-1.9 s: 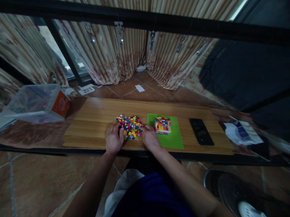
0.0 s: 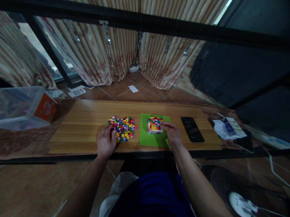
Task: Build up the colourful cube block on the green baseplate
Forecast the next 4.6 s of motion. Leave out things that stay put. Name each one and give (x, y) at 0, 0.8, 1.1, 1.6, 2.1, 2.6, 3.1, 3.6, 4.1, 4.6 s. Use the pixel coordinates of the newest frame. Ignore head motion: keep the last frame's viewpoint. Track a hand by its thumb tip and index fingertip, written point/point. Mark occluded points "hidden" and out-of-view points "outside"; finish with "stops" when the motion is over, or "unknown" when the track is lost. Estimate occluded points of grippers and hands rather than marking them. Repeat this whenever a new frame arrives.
small toy brick: hidden hidden hidden hidden (132, 137) (163, 127) (163, 124) (163, 125) (163, 125) hidden
right hand: (161, 125)/(163, 124) (157, 126)/(157, 126) (135, 138)/(132, 138) (132, 138)/(131, 141) (133, 138)/(131, 140) (163, 127)/(162, 127) (163, 124)/(163, 123) (163, 123)/(163, 124) (163, 123)/(164, 124) (147, 130)/(149, 118)

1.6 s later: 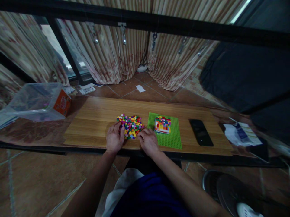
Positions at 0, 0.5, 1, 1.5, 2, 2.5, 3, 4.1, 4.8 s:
small toy brick: hidden (139, 135) (171, 127) (170, 125) (170, 125) (170, 125) hidden hidden hidden
small red toy brick: hidden hidden hidden hidden hidden hidden hidden (142, 131) (159, 124)
right hand: (139, 136)/(137, 138) (140, 136)/(138, 138) (171, 127)/(170, 127) (171, 124)/(171, 124) (171, 124)/(171, 124) (171, 123)/(171, 124) (154, 129)/(156, 117) (145, 134)/(140, 133) (161, 126)/(158, 126)

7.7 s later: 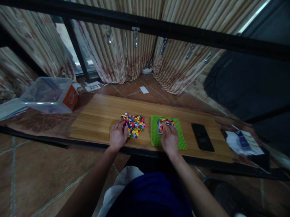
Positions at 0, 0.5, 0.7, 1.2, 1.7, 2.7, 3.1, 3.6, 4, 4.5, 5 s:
small orange toy brick: hidden hidden hidden hidden hidden (142, 133) (142, 132) (153, 134) (157, 141) (163, 144) (167, 126)
left hand: (127, 127)/(126, 122) (127, 127)/(127, 122) (127, 127)/(126, 122) (128, 127)/(127, 122) (128, 127)/(127, 122) (127, 127)/(127, 122) (128, 127)/(127, 122) (137, 130)/(137, 126) (156, 140)/(155, 141) (162, 140)/(160, 142) (152, 139)/(151, 140)
right hand: (165, 130)/(160, 124) (139, 137)/(135, 135) (139, 137)/(135, 135) (141, 136)/(141, 135) (145, 136)/(142, 134) (143, 135)/(140, 136) (143, 133)/(141, 132) (152, 135)/(150, 133) (156, 142)/(153, 140) (164, 144)/(161, 143) (167, 126)/(164, 126)

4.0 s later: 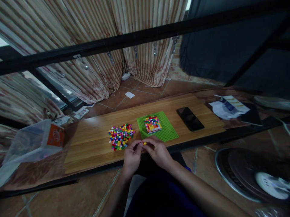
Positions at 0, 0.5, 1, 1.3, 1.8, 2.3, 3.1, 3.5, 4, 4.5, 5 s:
small orange toy brick: (145, 143) (150, 144) (151, 125) (150, 125) (150, 125) (150, 125) hidden hidden hidden hidden hidden
small toy brick: hidden hidden hidden hidden hidden hidden (151, 140) (154, 128) (152, 125) stops
left hand: (143, 143)/(144, 144) (148, 142)/(148, 143) (142, 143)/(143, 144) (142, 143)/(143, 145) (142, 144)/(144, 145) (142, 141)/(142, 143) (153, 142)/(151, 141) (149, 138)/(148, 138) (145, 142)/(146, 139) stops
right hand: (144, 145)/(141, 144) (151, 144)/(149, 144) (151, 125)/(148, 126) (150, 125)/(149, 125) (150, 125)/(149, 125) (151, 124)/(149, 124) (153, 142)/(150, 144) (155, 130)/(154, 130) (152, 126)/(152, 124) (151, 124)/(152, 122) (151, 123)/(151, 122)

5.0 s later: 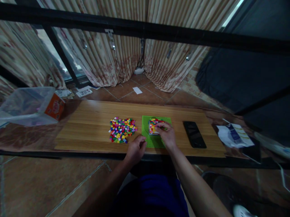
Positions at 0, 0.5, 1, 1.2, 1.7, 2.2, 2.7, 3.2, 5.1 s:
small pink toy brick: hidden (136, 129) (134, 130) (134, 130) (151, 127) (157, 127) hidden hidden hidden
left hand: (146, 143)/(147, 141) (144, 147)/(149, 142) (145, 148)/(149, 148) (145, 148)/(149, 149) (146, 146)/(150, 146) (147, 145)/(149, 145) (147, 145)/(149, 146) (147, 146)/(150, 145) (148, 150)/(148, 150)
right hand: (156, 126)/(156, 125) (137, 130)/(135, 131) (136, 131)/(132, 133) (134, 131)/(132, 133) (153, 130)/(149, 130) (158, 127)/(156, 128) (163, 124)/(163, 124) (157, 123)/(162, 119) (129, 137)/(126, 140)

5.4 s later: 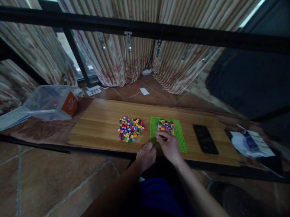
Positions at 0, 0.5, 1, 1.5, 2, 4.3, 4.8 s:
small purple toy brick: (156, 134) (171, 129) (170, 128) hidden hidden hidden hidden
small lilac toy brick: hidden hidden hidden hidden hidden (144, 134) (176, 129)
right hand: (157, 136)/(154, 135) (172, 130)/(170, 129) (171, 128)/(168, 128) (176, 127)/(176, 127) (171, 125)/(173, 124) (146, 135)/(141, 133) (176, 131)/(174, 130)

